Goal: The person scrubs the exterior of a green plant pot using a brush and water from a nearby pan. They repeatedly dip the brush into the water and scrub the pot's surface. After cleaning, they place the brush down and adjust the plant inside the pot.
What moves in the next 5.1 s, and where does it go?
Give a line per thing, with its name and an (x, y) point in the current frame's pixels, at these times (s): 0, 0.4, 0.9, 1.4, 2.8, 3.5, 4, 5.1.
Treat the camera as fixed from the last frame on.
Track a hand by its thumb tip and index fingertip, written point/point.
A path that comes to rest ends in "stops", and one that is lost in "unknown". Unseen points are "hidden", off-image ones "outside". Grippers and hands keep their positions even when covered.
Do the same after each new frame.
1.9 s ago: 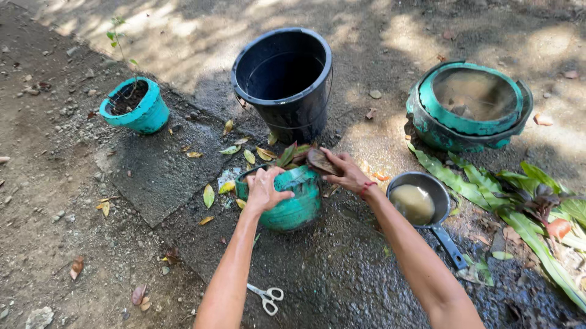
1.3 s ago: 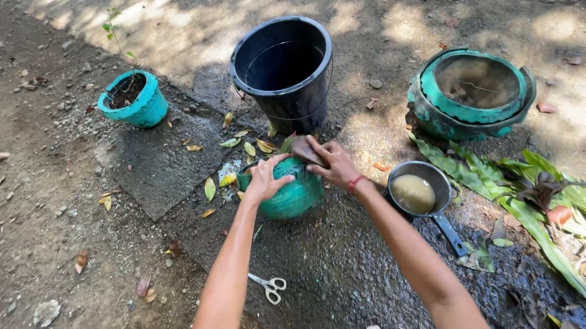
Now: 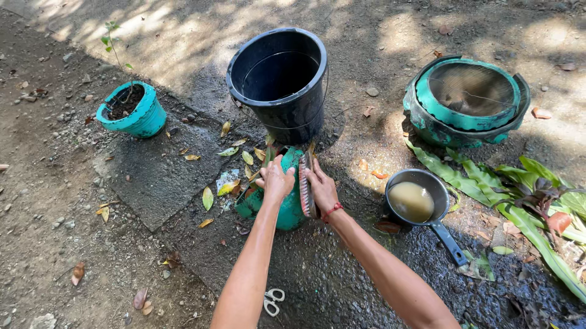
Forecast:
wooden scrub brush: (307, 186) (309, 181) (323, 200) (325, 184) (322, 210) (326, 203) (320, 185) (347, 157)
left hand: (293, 170)/(279, 154) (290, 167)/(283, 155) (301, 177)/(282, 161) (300, 175)/(285, 159) (296, 175)/(280, 158) (296, 187)/(287, 165) (298, 193)/(290, 167) (308, 191)/(298, 167)
right hand: (305, 170)/(314, 157) (301, 194)/(310, 171) (320, 198)/(329, 179) (322, 180)/(333, 165) (318, 200)/(330, 182) (326, 193)/(338, 180) (322, 173)/(334, 167) (335, 159)/(358, 148)

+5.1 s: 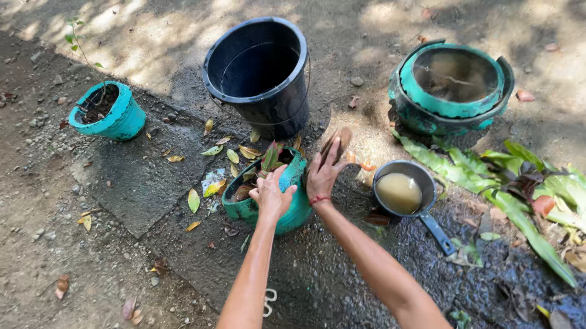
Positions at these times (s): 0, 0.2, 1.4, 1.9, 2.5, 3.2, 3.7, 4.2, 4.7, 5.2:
wooden scrub brush: (333, 152) (325, 157) (314, 200) (309, 201) (289, 177) (306, 199) (303, 228) (289, 222) (343, 232) (343, 232)
left hand: (295, 190)/(284, 166) (292, 190)/(279, 166) (287, 189)/(277, 163) (290, 198)/(269, 174) (283, 199)/(271, 170) (284, 197)/(273, 168) (286, 195)/(274, 167) (284, 193)/(273, 168) (284, 197)/(288, 168) (291, 179)/(291, 174)
right hand: (321, 155)/(343, 142) (319, 154)/(340, 142) (316, 191)/(324, 175) (306, 205)/(314, 181) (296, 196)/(288, 173) (306, 191)/(313, 172) (304, 222)/(316, 202) (284, 225)/(294, 198) (387, 175)/(392, 184) (336, 155)/(326, 168)

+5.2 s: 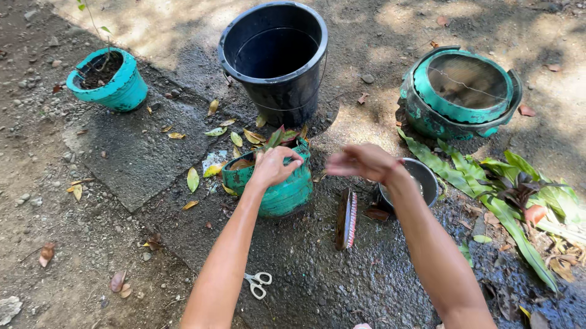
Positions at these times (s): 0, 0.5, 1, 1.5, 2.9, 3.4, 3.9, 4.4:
left hand: (299, 166)/(298, 162) (290, 156)/(297, 150) (288, 156)/(291, 142) (292, 159)/(288, 151) (285, 190)/(268, 164) (276, 170)/(276, 159) (277, 168)/(272, 162) (278, 171)/(265, 168)
right hand: (346, 147)/(335, 159) (310, 160)/(305, 156) (293, 202)/(294, 181) (394, 186)/(399, 184) (382, 171)/(376, 179) (270, 157)/(267, 155) (325, 221)/(323, 204) (354, 226)/(344, 225)

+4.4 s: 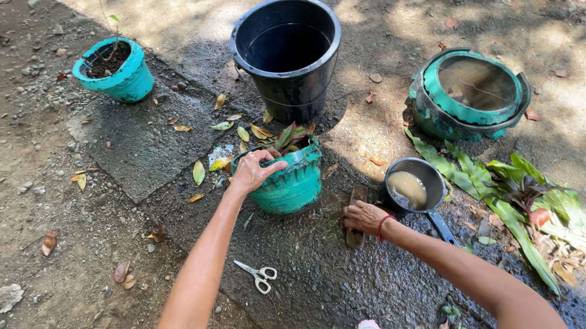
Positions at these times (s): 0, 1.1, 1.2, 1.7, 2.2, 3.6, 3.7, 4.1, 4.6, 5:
wooden scrub brush: (356, 218) (291, 190) (291, 193) (307, 189) (293, 198) (312, 189) (327, 178) (323, 194) (280, 214) (291, 196)
left hand: (285, 166)/(271, 163) (276, 160)/(276, 158) (277, 161)/(277, 158) (278, 160)/(277, 156) (278, 159)/(278, 154) (277, 162)/(277, 157) (278, 161)/(278, 155) (283, 168)/(277, 157) (286, 167)/(280, 158) (284, 162)/(286, 158)
right hand: (356, 224)/(346, 222) (294, 201)/(275, 189) (296, 202)/(274, 192) (314, 203)/(305, 185) (299, 210)/(283, 199) (315, 203)/(311, 189) (325, 193)/(326, 171) (323, 210)/(323, 189) (280, 223)/(259, 216) (296, 210)/(284, 199)

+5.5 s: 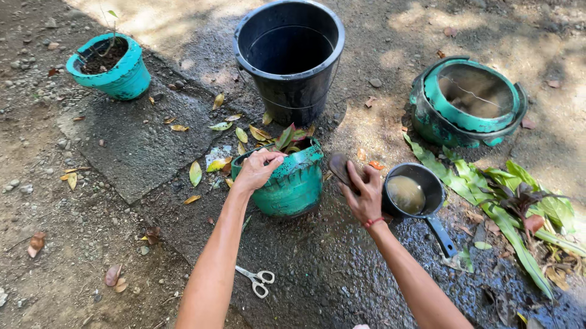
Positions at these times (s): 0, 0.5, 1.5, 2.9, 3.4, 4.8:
green plant pot with red-edged leafy plant: (282, 179) (280, 179) (282, 181) (284, 177) (280, 178) (279, 197)
wooden scrub brush: (346, 172) (319, 190) (315, 214) (359, 220) stops
left hand: (282, 161)/(284, 157) (281, 160)/(282, 156) (288, 167)/(288, 164) (293, 154)/(290, 160) (280, 151)/(281, 148) (226, 185)/(231, 182)
right hand: (342, 187)/(350, 164) (317, 207)/(320, 184) (319, 226)/(311, 209) (317, 154)/(324, 160) (301, 192)/(301, 170) (289, 257)/(278, 230)

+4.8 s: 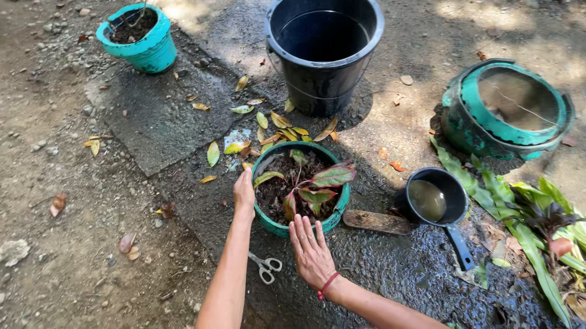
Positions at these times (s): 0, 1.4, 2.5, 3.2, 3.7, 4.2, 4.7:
left hand: (247, 170)/(251, 168) (311, 156)/(318, 158) (312, 175)/(318, 175) (315, 204)/(312, 210) (309, 178)/(313, 183) (292, 172)/(296, 176) (284, 165)/(283, 169)
right hand: (303, 250)/(296, 222) (312, 139)/(309, 149) (411, 172)/(413, 186) (311, 173)/(322, 171) (298, 168)/(307, 165) (317, 161)/(324, 165) (307, 141)/(299, 143)

